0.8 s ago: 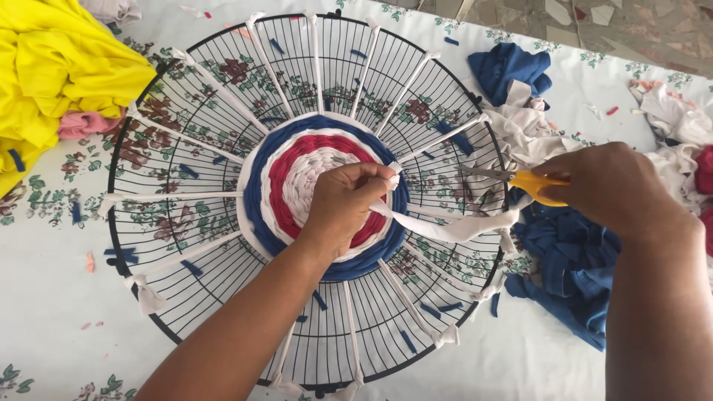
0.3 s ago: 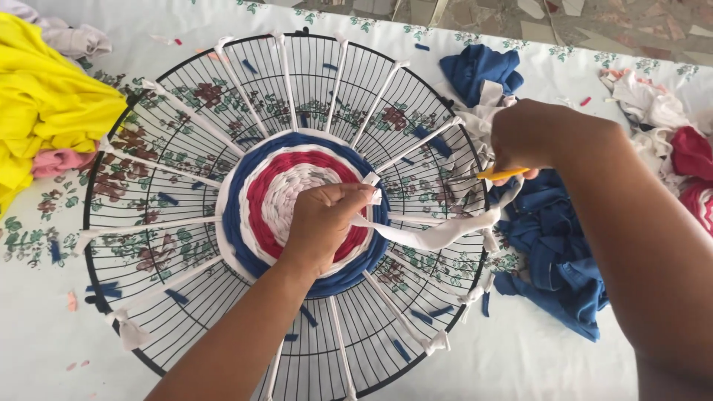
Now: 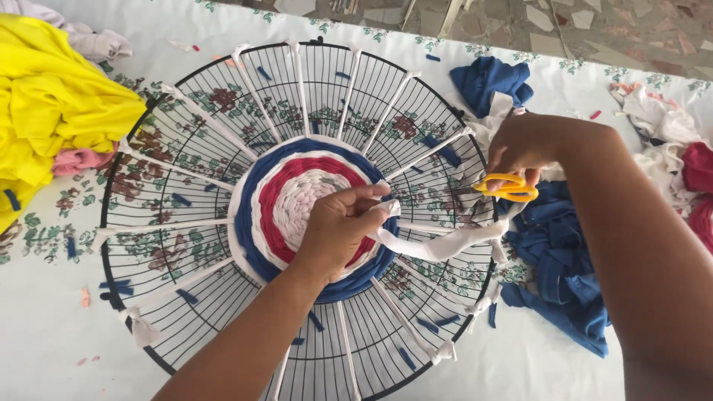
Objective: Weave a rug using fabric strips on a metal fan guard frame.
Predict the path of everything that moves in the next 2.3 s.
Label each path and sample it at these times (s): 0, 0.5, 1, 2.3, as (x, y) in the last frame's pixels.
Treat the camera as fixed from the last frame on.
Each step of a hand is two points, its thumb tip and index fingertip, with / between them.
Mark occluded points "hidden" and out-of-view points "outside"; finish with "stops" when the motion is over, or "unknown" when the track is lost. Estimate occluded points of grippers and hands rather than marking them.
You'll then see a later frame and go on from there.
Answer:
yellow-handled scissors: (497, 187) (489, 217) stops
white fabric strip: (429, 248) (411, 245) (410, 246) (392, 249)
left hand: (383, 217)/(388, 192) (395, 204)/(385, 186) (402, 222)/(395, 203) (399, 243)/(392, 240)
right hand: (509, 174)/(495, 173) (401, 218)/(407, 192) (407, 205)/(402, 207) (406, 240)/(401, 244)

